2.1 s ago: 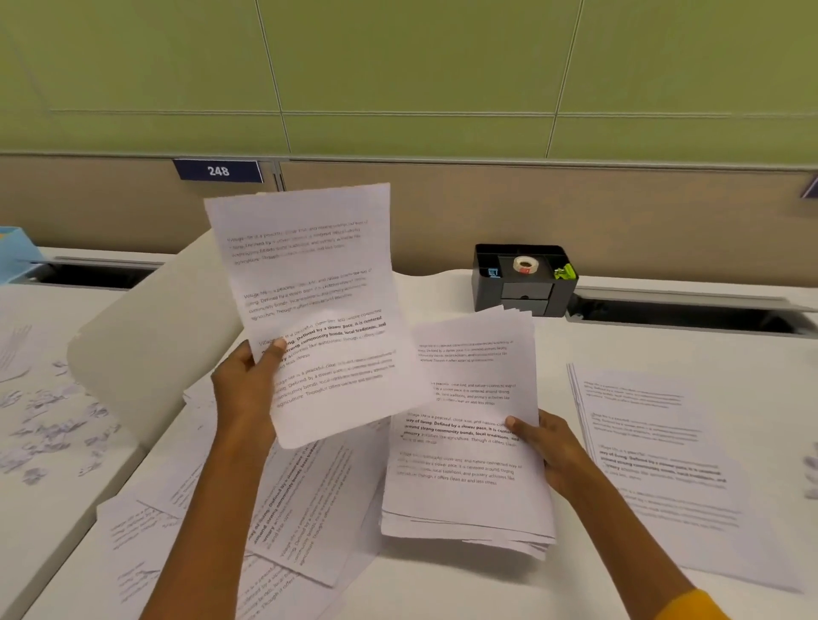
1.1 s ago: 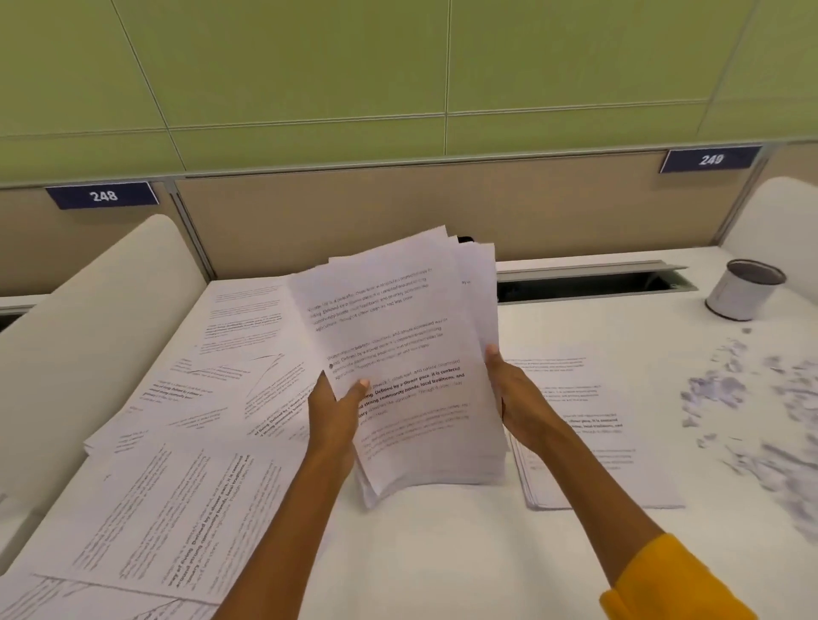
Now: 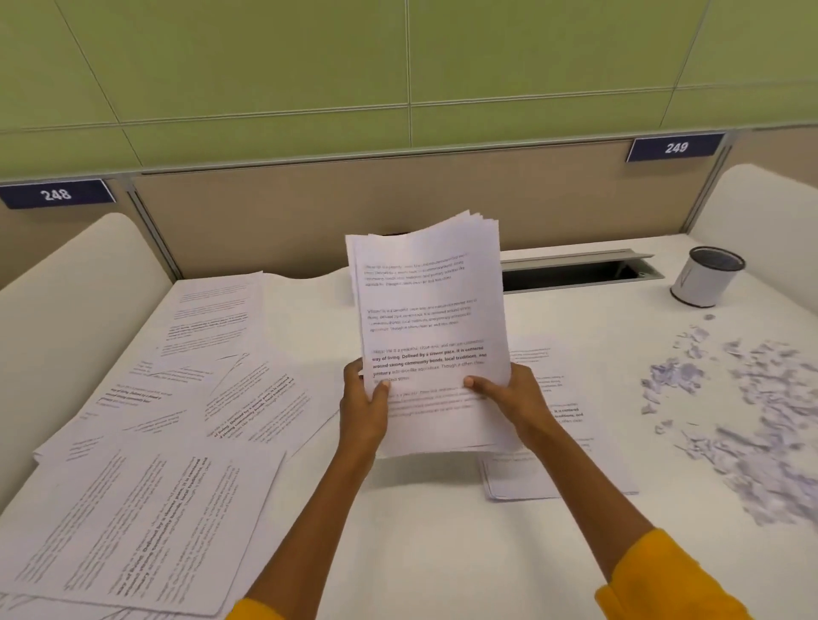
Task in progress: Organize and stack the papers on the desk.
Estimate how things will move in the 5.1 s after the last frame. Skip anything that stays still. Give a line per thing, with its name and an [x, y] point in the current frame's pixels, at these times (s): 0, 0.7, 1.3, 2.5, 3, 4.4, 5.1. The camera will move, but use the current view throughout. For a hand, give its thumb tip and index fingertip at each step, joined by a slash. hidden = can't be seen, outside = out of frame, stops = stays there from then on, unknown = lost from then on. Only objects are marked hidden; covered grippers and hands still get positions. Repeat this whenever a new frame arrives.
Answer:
stack of printed papers: [431, 339] [530, 412] [525, 408] stops
bundle of printed sheets: [147, 524] [147, 524] [147, 524] [257, 494] [303, 412] [335, 390] [346, 385]
printed paper sheet: hidden hidden hidden [40, 542] [113, 496] hidden hidden
printed paper sheet: outside outside outside outside outside outside [91, 566]
left hand: [381, 380]/[368, 362] [472, 448]/[481, 433] [417, 429]/[411, 400] [154, 509]/[123, 485] [112, 530]/[35, 542] [116, 518]/[38, 538] [48, 508]/[42, 502]
right hand: [462, 380]/[470, 365] [571, 421]/[588, 406] [493, 407]/[497, 398] [249, 461]/[260, 452] [297, 436]/[304, 436] [311, 430]/[320, 415] [327, 431]/[335, 415]

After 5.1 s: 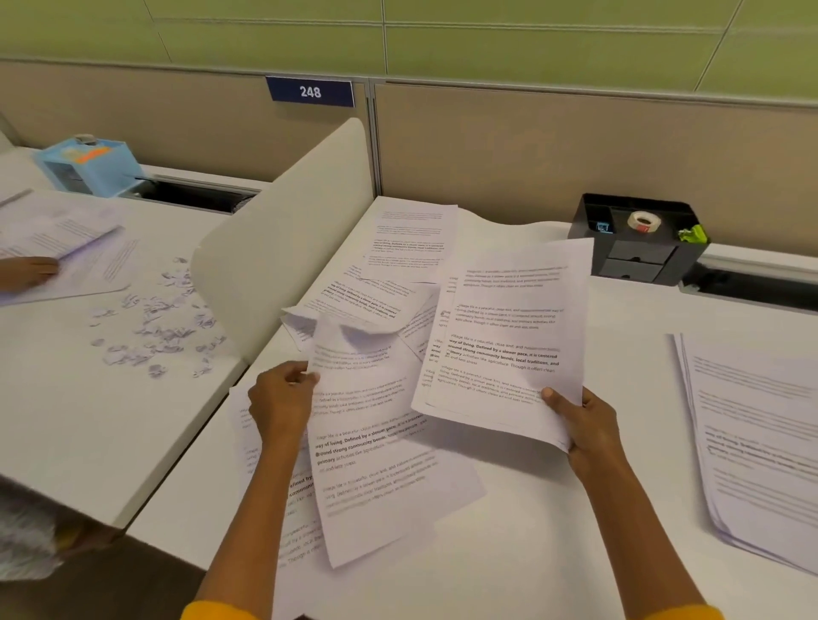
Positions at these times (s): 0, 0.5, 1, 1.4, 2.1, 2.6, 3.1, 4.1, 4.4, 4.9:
bundle of printed sheets: [509, 343] [544, 349] [491, 352] [472, 367] [530, 345] [521, 344] [520, 346] [498, 330] [495, 350] [428, 346]
printed paper sheet: [377, 441] [382, 327] [456, 347] [460, 369] hidden hidden hidden hidden hidden hidden
printed paper sheet: [288, 505] [288, 505] [288, 505] [288, 505] [340, 468] [347, 459] [385, 450] [409, 330] [396, 302] [406, 334]
left hand: [311, 371]/[303, 363] [285, 265]/[283, 259] [360, 291]/[361, 288] [381, 309]/[369, 294] [384, 420]/[351, 384] [351, 440]/[271, 398] [309, 409]/[295, 398] [354, 265]/[357, 257] [370, 247]/[373, 239] [357, 287]/[357, 279]
right hand: [542, 392]/[551, 379] [561, 394]/[571, 384] [524, 397]/[516, 382] [528, 380]/[516, 380] [560, 393]/[566, 381] [550, 392]/[557, 380] [553, 394]/[559, 381] [522, 388]/[524, 374] [516, 402]/[518, 392] [484, 395]/[490, 386]

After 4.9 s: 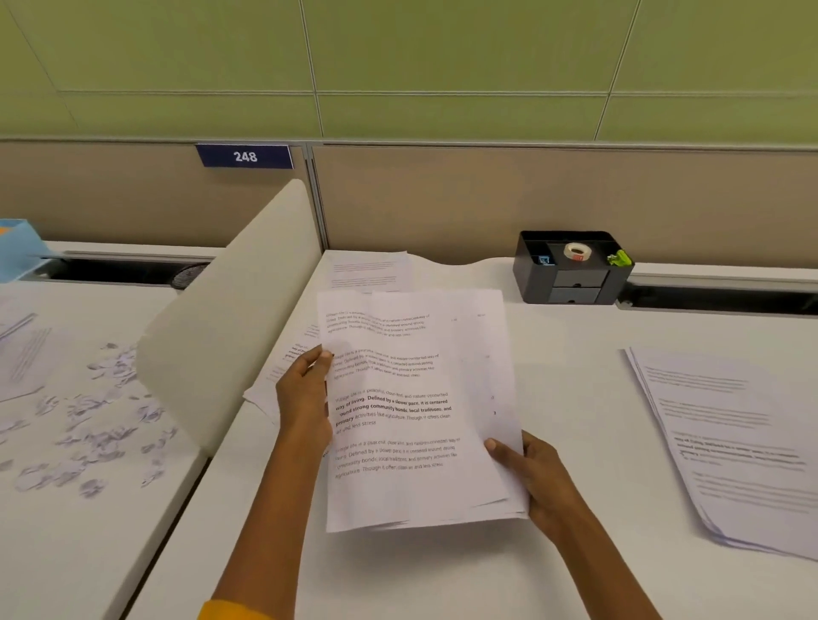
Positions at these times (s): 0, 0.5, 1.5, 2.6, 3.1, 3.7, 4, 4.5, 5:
bundle of printed sheets: [422, 409] [430, 426] [504, 394] [489, 406] [500, 407] [499, 402] [518, 383] [501, 374] [515, 380]
printed paper sheet: [412, 409] [406, 425] hidden hidden hidden hidden hidden hidden hidden
printed paper sheet: [288, 364] [288, 364] [312, 363] [422, 396] [470, 392] hidden hidden hidden hidden
printed paper sheet: [368, 275] [368, 275] [368, 275] [368, 275] [368, 275] [368, 275] [368, 275] [374, 320] [355, 329]
left hand: [331, 354]/[329, 346] [393, 384]/[386, 361] [353, 402]/[352, 409] [397, 369]/[385, 356] [446, 414]/[439, 369] [400, 351]/[389, 335] [376, 349]/[370, 337] [375, 378]/[356, 381] [351, 377]/[329, 363]
right hand: [480, 447]/[480, 434] [489, 429]/[475, 437] [538, 439]/[545, 434] [516, 443]/[520, 438] [566, 422]/[536, 436] [535, 434]/[540, 429] [540, 419]/[550, 417] [528, 418]/[538, 414] [541, 421]/[549, 417]

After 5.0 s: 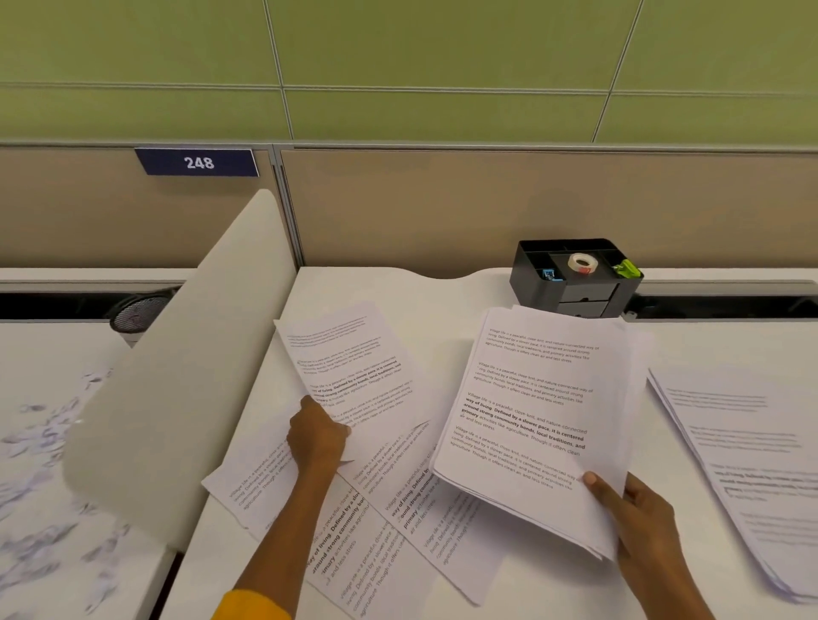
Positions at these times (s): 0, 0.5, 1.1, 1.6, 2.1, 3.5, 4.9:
bundle of printed sheets: [543, 422] [542, 429] [543, 427] [525, 450] [558, 440] [582, 438] [554, 447]
printed paper sheet: [355, 377] [372, 338] [500, 433] [514, 454] hidden hidden hidden
printed paper sheet: [432, 499] [432, 499] [432, 499] [432, 499] [417, 459] [448, 495] [586, 456]
left hand: [349, 428]/[321, 412] [333, 391]/[330, 378] [441, 441]/[413, 412] [465, 482]/[441, 425] [455, 469]/[413, 469] [380, 503]/[368, 496] [491, 469]/[455, 431]
right hand: [583, 474]/[586, 463] [584, 474]/[587, 472] [587, 477]/[586, 464] [615, 460]/[586, 473] [624, 490]/[623, 473] [655, 491]/[650, 474] [642, 501]/[620, 485]

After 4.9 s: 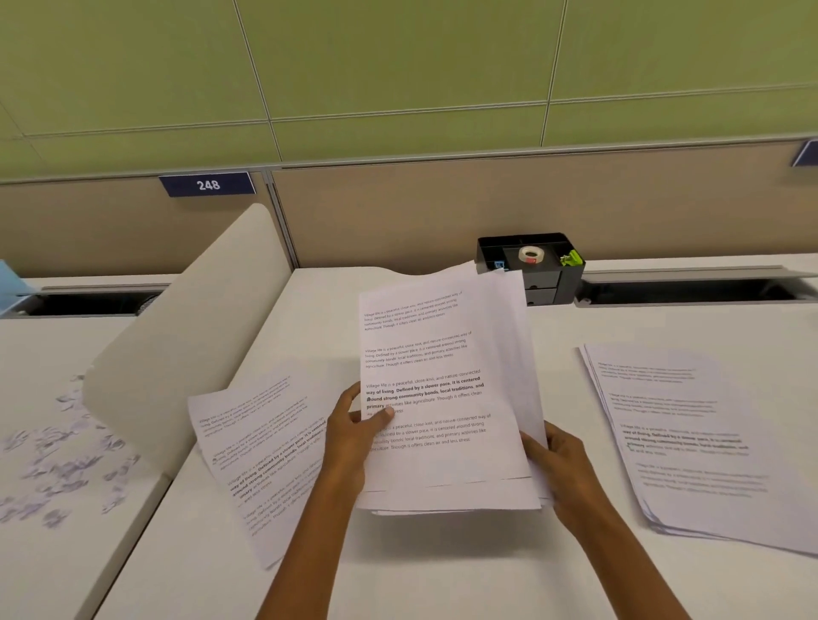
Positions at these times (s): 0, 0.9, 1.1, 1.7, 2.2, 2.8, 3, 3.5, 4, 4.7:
stack of printed papers: [690, 437] [690, 437] [690, 437] [690, 437] [690, 437] [690, 437] [690, 437] [690, 437] [690, 437] [598, 436]
bundle of printed sheets: [447, 394] [470, 407] [470, 407] [482, 407] [492, 406] [523, 393] [543, 394] [642, 416] [690, 441] [608, 432]
printed paper sheet: [266, 454] [291, 446] [341, 433] [350, 436] [366, 335] [508, 380] [539, 382] [642, 404] hidden hidden
left hand: [395, 410]/[373, 383] [360, 460]/[307, 439] [372, 455]/[346, 431] [311, 450]/[289, 443] [324, 368]/[319, 365] [454, 389]/[433, 379] [479, 401]/[481, 388] [586, 424]/[569, 387] [638, 430]/[610, 426] [562, 409]/[554, 419]
right hand: [509, 433]/[505, 426] [521, 447]/[521, 445] [522, 445]/[523, 439] [534, 447]/[535, 441] [541, 444]/[541, 436] [588, 443]/[586, 435] [613, 441]/[607, 435] [716, 449]/[709, 445] [786, 440]/[794, 449] [656, 437]/[680, 428]

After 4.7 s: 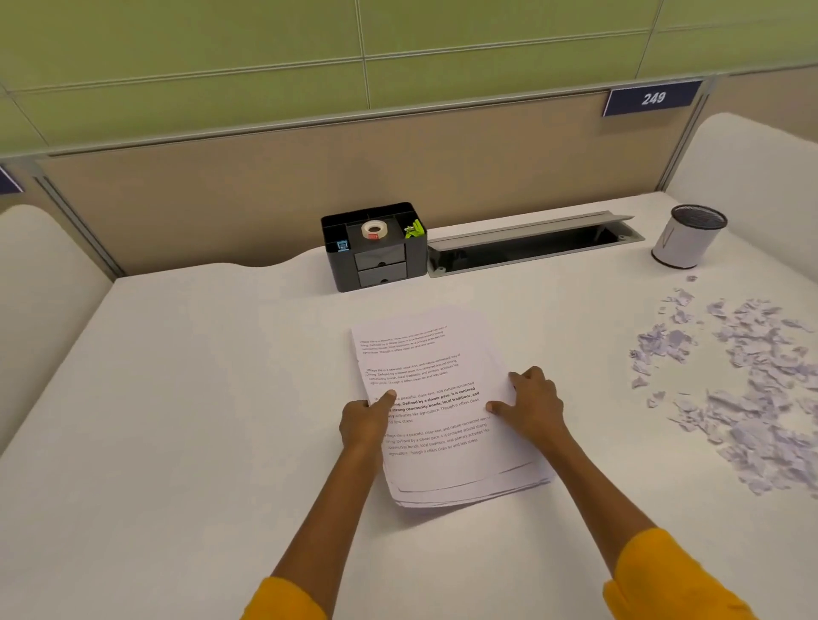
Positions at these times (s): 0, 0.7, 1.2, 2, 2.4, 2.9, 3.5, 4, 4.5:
stack of printed papers: [445, 409] [330, 406] [307, 342] [303, 357] [278, 366] [287, 374] [284, 378] [283, 373] [286, 363]
bundle of printed sheets: [445, 407] [331, 406] [309, 342] [304, 357] [282, 365] [290, 373] [288, 377] [287, 372] [287, 362]
left hand: [396, 394]/[393, 404] [285, 408]/[280, 383] [254, 372]/[253, 336] [245, 369]/[240, 342] [163, 310]/[180, 302] [144, 275]/[178, 300] [124, 272]/[186, 293] [120, 272]/[183, 283] [171, 298]/[177, 289]
right hand: [488, 401]/[511, 386] [386, 390]/[407, 384] [359, 331]/[369, 314] [360, 355]/[371, 323] [362, 256]/[373, 264] [374, 225]/[378, 239] [378, 229]/[369, 259] [358, 237]/[357, 258] [357, 383]/[358, 365]

